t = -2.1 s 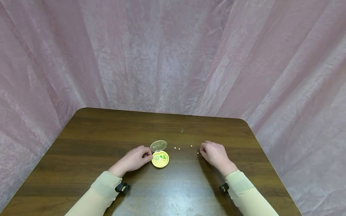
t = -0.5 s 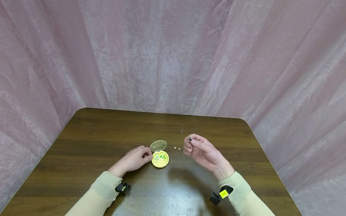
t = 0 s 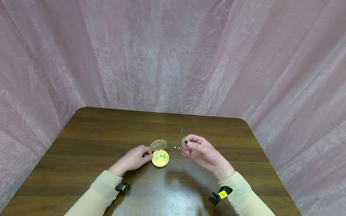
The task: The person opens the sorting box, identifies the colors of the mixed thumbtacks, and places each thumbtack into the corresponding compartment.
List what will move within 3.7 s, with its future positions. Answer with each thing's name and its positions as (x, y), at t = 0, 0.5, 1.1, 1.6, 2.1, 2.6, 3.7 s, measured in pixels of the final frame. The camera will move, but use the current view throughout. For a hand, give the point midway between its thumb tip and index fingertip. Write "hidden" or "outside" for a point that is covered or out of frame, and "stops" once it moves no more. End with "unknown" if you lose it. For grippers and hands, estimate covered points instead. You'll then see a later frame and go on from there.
black thumbtack: (186, 142) (168, 156) hidden hidden (161, 163) stops
right hand: (184, 145) (169, 156) (163, 159) (164, 160) (177, 150) (180, 148) (178, 147)

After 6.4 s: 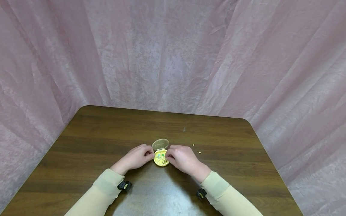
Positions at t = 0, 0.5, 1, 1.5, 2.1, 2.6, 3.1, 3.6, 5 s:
right hand: (166, 157) (176, 147) stops

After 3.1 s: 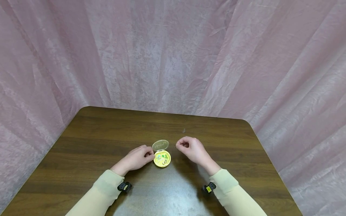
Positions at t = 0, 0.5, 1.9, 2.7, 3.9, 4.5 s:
black thumbtack: hidden (175, 142) (177, 142) (164, 157) (163, 163) (163, 163)

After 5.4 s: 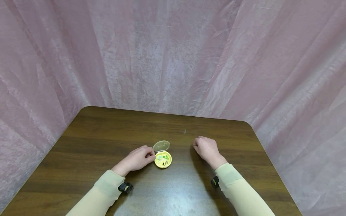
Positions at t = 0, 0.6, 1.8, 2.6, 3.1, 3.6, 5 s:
black thumbtack: hidden hidden (185, 140) (189, 142) (172, 153) hidden hidden

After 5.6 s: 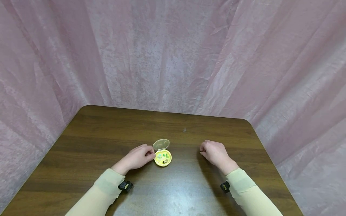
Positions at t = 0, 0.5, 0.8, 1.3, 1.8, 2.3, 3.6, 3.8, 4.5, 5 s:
black thumbtack: hidden hidden hidden hidden (192, 143) (194, 142) (170, 156) (167, 158) hidden hidden
left hand: (152, 156) (152, 156) (152, 156) (152, 156) (152, 156) (152, 156) (152, 156) (152, 156) (152, 156) (154, 147)
right hand: (200, 153) (200, 153) (201, 153) (192, 150) (191, 145) (193, 145) (170, 156) (168, 157) (165, 160) (169, 160)

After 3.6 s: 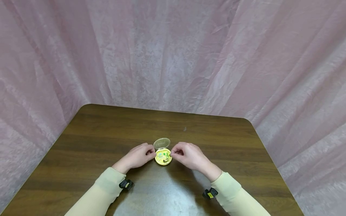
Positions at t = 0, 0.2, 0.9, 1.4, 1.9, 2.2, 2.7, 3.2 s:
round yellow sorting box with clear lid: (163, 156) (163, 156) (163, 156) (163, 156) (165, 159) (166, 163) stops
left hand: (153, 155) (153, 155) (153, 155) (155, 146) (163, 145) (166, 152) (166, 158) (165, 163)
right hand: (171, 155) (168, 156) (166, 159) (169, 159) (176, 158) (174, 155) (171, 159) (171, 163)

